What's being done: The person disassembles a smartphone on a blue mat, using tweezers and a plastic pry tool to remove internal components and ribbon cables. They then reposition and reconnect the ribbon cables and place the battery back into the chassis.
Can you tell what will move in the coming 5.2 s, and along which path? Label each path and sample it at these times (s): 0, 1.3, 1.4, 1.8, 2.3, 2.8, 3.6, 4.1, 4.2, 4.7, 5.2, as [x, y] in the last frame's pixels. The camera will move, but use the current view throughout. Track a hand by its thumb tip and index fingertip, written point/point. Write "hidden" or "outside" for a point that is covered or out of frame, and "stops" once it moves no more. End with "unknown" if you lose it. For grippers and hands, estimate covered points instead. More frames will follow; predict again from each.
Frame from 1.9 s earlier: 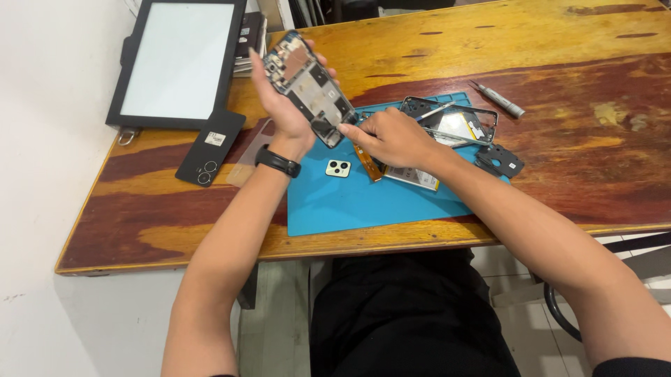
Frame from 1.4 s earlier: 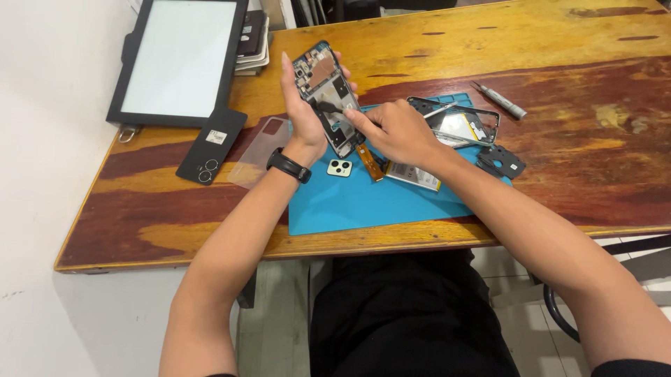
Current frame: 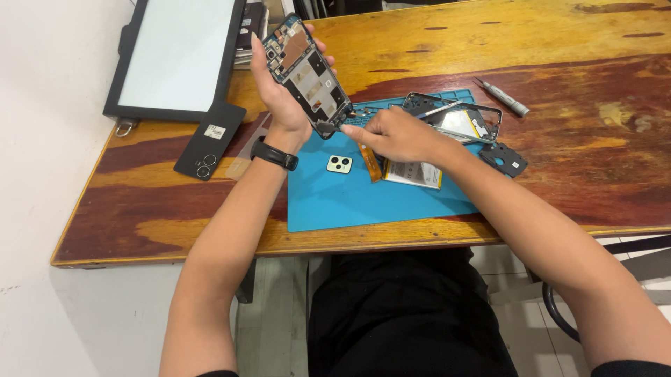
opened smartphone chassis: [307, 76] [304, 74] [305, 73] [312, 80] [328, 99] [334, 97] [325, 90] [316, 83] [320, 85] [331, 95] [312, 83]
black cleaning brush: [338, 129] [357, 105] [360, 101] [385, 104] [391, 94] [374, 115] [364, 126] [370, 111] [371, 112] [399, 93] [359, 117]
left hand: [250, 47]/[311, 31] [249, 40]/[308, 29] [251, 38]/[309, 29] [267, 36]/[320, 38] [287, 37]/[341, 60] [285, 43]/[354, 57] [268, 45]/[342, 51] [263, 40]/[331, 42] [268, 40]/[336, 45] [289, 42]/[350, 55] [257, 42]/[323, 39]
right hand: [347, 131]/[388, 152] [361, 109]/[384, 118] [368, 105]/[405, 125] [364, 111]/[399, 111] [366, 95]/[397, 94] [350, 119]/[378, 130] [343, 131]/[375, 139] [371, 119]/[410, 123] [372, 119]/[411, 120] [372, 92]/[406, 106] [361, 124]/[406, 133]

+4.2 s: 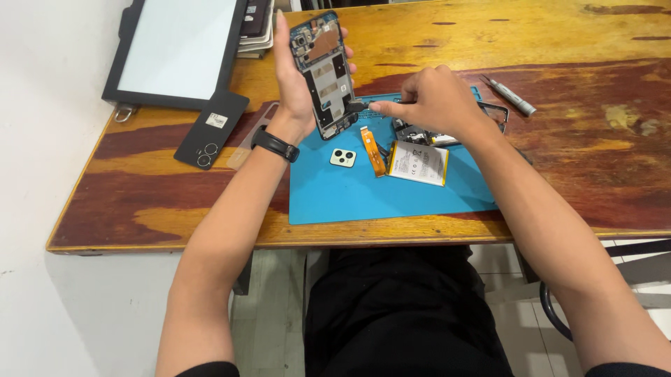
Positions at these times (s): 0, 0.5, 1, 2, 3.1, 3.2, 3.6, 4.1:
opened smartphone chassis: [325, 75] [336, 86] [317, 73] [346, 97] [321, 75] [321, 75] [330, 80] [320, 74]
black cleaning brush: [375, 106] [404, 87] [364, 110] [393, 94] [363, 113] [362, 113] [374, 127] [370, 121]
left hand: [274, 25]/[344, 34] [296, 29]/[357, 45] [262, 27]/[331, 27] [312, 34]/[370, 60] [273, 30]/[338, 32] [274, 30]/[338, 33] [281, 29]/[351, 37] [265, 25]/[336, 27]
right hand: [376, 112]/[416, 116] [378, 85]/[412, 101] [365, 118]/[411, 128] [372, 93]/[407, 106] [362, 116]/[402, 129] [363, 118]/[403, 131] [355, 137]/[387, 135] [358, 128]/[405, 133]

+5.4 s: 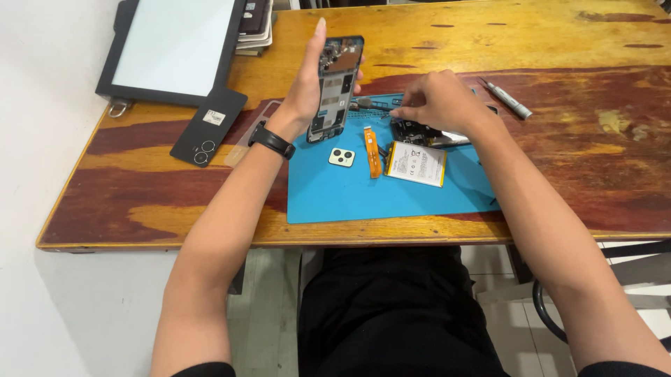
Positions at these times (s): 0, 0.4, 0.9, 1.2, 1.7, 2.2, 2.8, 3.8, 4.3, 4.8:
opened smartphone chassis: [335, 89] [331, 83] [322, 85] [322, 82] [339, 89] stops
black cleaning brush: [392, 109] [411, 106] [437, 85] stops
orange ribbon cable: [373, 153] [373, 153] [373, 153] [367, 133] [349, 111] [359, 85] hidden hidden hidden hidden
left hand: [316, 30]/[364, 61] [302, 21]/[357, 53] [291, 26]/[341, 54] [292, 25]/[346, 50] [314, 31]/[369, 59] [327, 33]/[362, 57] [337, 36]/[362, 59] [346, 42]/[367, 59] stops
right hand: [395, 116]/[406, 108] [442, 101]/[429, 97] [369, 137]/[376, 118] [366, 105]/[372, 103] [369, 95]/[371, 89] [374, 98]/[374, 88] [347, 125]/[342, 115] [342, 138]/[343, 132] [340, 139]/[348, 135] [349, 130]/[351, 125]

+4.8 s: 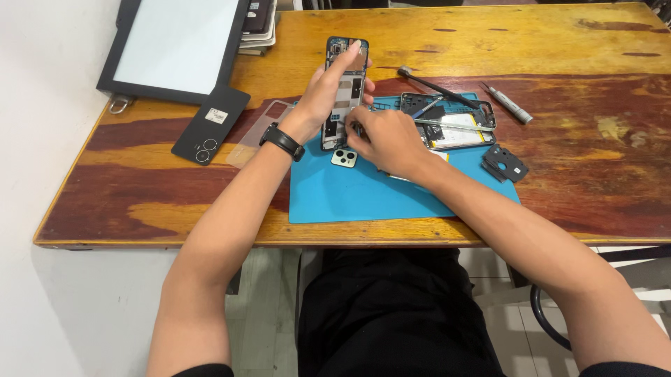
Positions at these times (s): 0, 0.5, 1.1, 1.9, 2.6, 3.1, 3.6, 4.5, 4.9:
opened smartphone chassis: [346, 92] [343, 93] [351, 92] [359, 95] stops
orange ribbon cable: hidden [375, 161] [352, 143] [369, 124] [355, 119] [356, 118] [351, 124] [349, 124] hidden
left hand: [353, 50]/[370, 66] [349, 79]/[367, 69] [355, 83]/[356, 91] [358, 126]/[367, 104] [352, 117]/[370, 101] [353, 116]/[369, 101] [356, 116]/[368, 105] stops
right hand: [351, 135]/[353, 129] [351, 128]/[358, 122] [357, 118]/[360, 116] [375, 98]/[378, 97] [368, 102]/[372, 98] [370, 100]/[375, 98] [360, 112]/[371, 108] [352, 134]/[356, 125] [350, 135]/[354, 125]

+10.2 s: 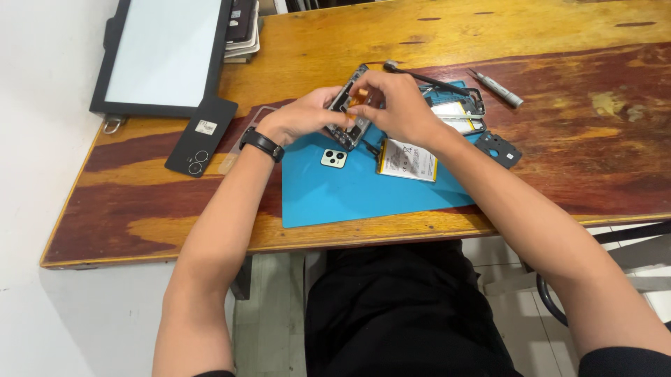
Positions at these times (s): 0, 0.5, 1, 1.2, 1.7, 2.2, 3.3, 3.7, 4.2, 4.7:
opened smartphone chassis: [355, 108] [355, 110] [354, 102] [346, 83] [357, 104] [363, 80] [363, 93] [363, 88] [359, 69] [362, 56]
orange ribbon cable: [358, 104] [357, 112] [355, 104] [348, 84] [357, 101] [356, 87] [352, 107] [355, 91] [359, 69] [361, 59]
left hand: [351, 123]/[360, 108] [350, 138]/[359, 112] [341, 126]/[341, 85] [335, 106]/[333, 68] [340, 112]/[355, 74] [342, 108]/[347, 57] [340, 104]/[355, 68] [334, 94]/[355, 65] [332, 84]/[342, 52] [324, 59]/[346, 41]
right hand: [353, 110]/[355, 95] [379, 103]/[359, 82] [378, 101]/[360, 80] [378, 95]/[368, 71] [360, 112]/[351, 98] [362, 103]/[361, 86] [357, 104]/[351, 96] [354, 111]/[343, 96] [348, 115]/[341, 89] [345, 117]/[343, 86]

